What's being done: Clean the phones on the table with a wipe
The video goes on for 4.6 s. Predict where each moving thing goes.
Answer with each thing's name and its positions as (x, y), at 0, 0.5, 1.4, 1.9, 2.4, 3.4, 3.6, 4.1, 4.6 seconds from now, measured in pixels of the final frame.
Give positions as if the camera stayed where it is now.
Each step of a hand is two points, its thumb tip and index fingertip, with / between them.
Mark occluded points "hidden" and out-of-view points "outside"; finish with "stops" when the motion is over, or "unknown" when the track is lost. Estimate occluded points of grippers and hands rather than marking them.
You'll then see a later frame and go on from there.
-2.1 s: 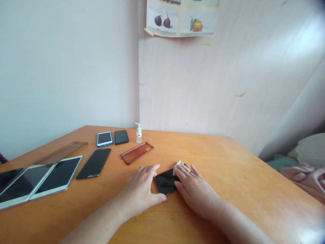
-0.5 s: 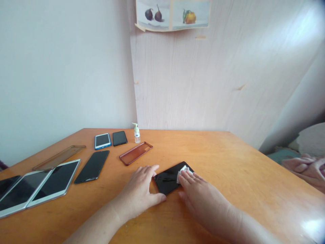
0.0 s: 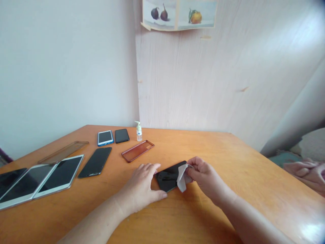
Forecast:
white wipe: (183, 178) (180, 170) (171, 172) (166, 173) (161, 174) (166, 181) (178, 180) (171, 182) (162, 182)
left hand: (164, 194)/(161, 168) (166, 195)/(162, 169) (167, 195)/(163, 170) (166, 194)/(163, 168) (164, 192)/(159, 161) (165, 191)/(161, 164) stops
right hand: (188, 170)/(185, 169) (184, 175)/(179, 173) (173, 185)/(170, 171) (169, 186)/(166, 172) (164, 185)/(160, 172) (166, 210)/(164, 184) (178, 197)/(177, 178) (173, 201)/(169, 182) (165, 208)/(160, 185)

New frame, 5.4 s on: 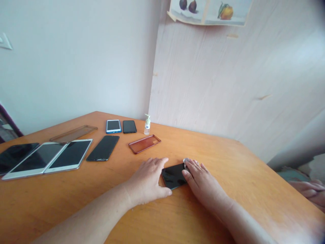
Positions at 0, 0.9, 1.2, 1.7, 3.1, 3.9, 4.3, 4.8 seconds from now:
white wipe: (186, 163) (182, 163) (169, 174) (180, 169) (176, 180) (199, 170) (172, 174) (180, 164)
right hand: (184, 172)/(184, 162) (182, 174)/(180, 162) (170, 194)/(166, 173) (178, 187)/(177, 168) (181, 198)/(171, 181) (202, 168)/(200, 170) (179, 189)/(170, 175) (180, 181)/(178, 168)

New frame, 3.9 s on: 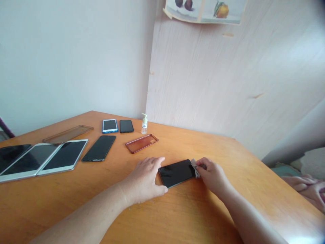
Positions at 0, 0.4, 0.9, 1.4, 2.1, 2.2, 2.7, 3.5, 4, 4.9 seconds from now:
teal phone with black screen: (177, 173) (178, 173) (178, 172) (177, 172) (177, 171) (177, 172) (177, 171) (176, 171) (178, 170) (178, 161)
white wipe: (196, 168) (169, 173) (178, 163) (176, 160) (162, 166) (172, 160) (166, 169) (189, 160) (194, 160) (200, 161)
left hand: (164, 189)/(165, 161) (164, 187)/(165, 161) (167, 188)/(166, 160) (166, 186)/(165, 159) (164, 184)/(163, 154) (166, 185)/(163, 154) (165, 184)/(163, 155) (164, 186)/(164, 157) (163, 184)/(165, 161) (166, 169)/(167, 164)
right hand: (199, 166)/(197, 168) (176, 187)/(167, 174) (177, 180)/(175, 166) (177, 174)/(174, 162) (164, 187)/(157, 169) (173, 173)/(170, 161) (169, 189)/(166, 170) (184, 176)/(186, 163) (199, 167)/(189, 166) (201, 162)/(200, 164)

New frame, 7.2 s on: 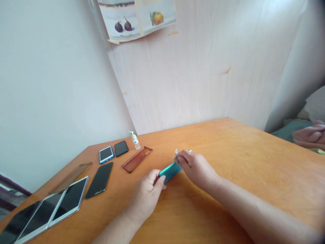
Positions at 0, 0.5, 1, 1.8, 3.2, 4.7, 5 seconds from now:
white wipe: (177, 157) (161, 175) (174, 160) (189, 159) (158, 173) (190, 153) (188, 155)
left hand: (165, 177)/(165, 180) (165, 180)/(166, 183) (166, 179)/(166, 182) (162, 173)/(161, 178) (159, 173)/(160, 169) (162, 179)/(164, 170) (161, 176)/(163, 167)
right hand: (179, 158)/(178, 163) (166, 177)/(163, 181) (178, 162)/(175, 166) (190, 157)/(192, 164) (166, 186)/(158, 171) (191, 150)/(190, 155) (187, 152)/(185, 152)

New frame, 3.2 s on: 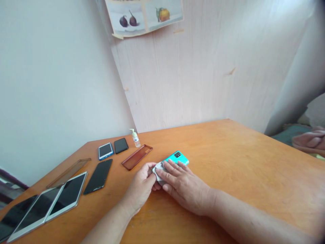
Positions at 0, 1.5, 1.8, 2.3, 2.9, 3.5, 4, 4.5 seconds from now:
white wipe: (158, 171) (191, 153) (188, 155) (168, 168) (170, 166) (170, 167) (186, 152) (193, 156)
left hand: (159, 171)/(160, 168) (162, 177)/(164, 168) (161, 175)/(163, 166) (165, 177)/(168, 172) (165, 177)/(168, 174) (165, 178)/(168, 175) (163, 174)/(165, 177) (160, 171)/(160, 165)
right hand: (166, 184)/(158, 170) (192, 150)/(190, 154) (188, 151)/(185, 152) (172, 171)/(166, 172) (174, 167)/(168, 168) (173, 168)/(167, 168) (187, 151)/(183, 150) (190, 148)/(188, 151)

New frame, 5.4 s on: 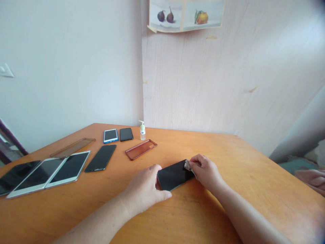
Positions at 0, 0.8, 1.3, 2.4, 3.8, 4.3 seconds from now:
white wipe: (188, 166) (164, 184) (167, 178) hidden (186, 174) (187, 173)
right hand: (191, 163)/(191, 165) (172, 192)/(163, 182) (171, 187)/(166, 175) (166, 197)/(159, 180) (185, 190)/(186, 174) (185, 188)/(188, 172)

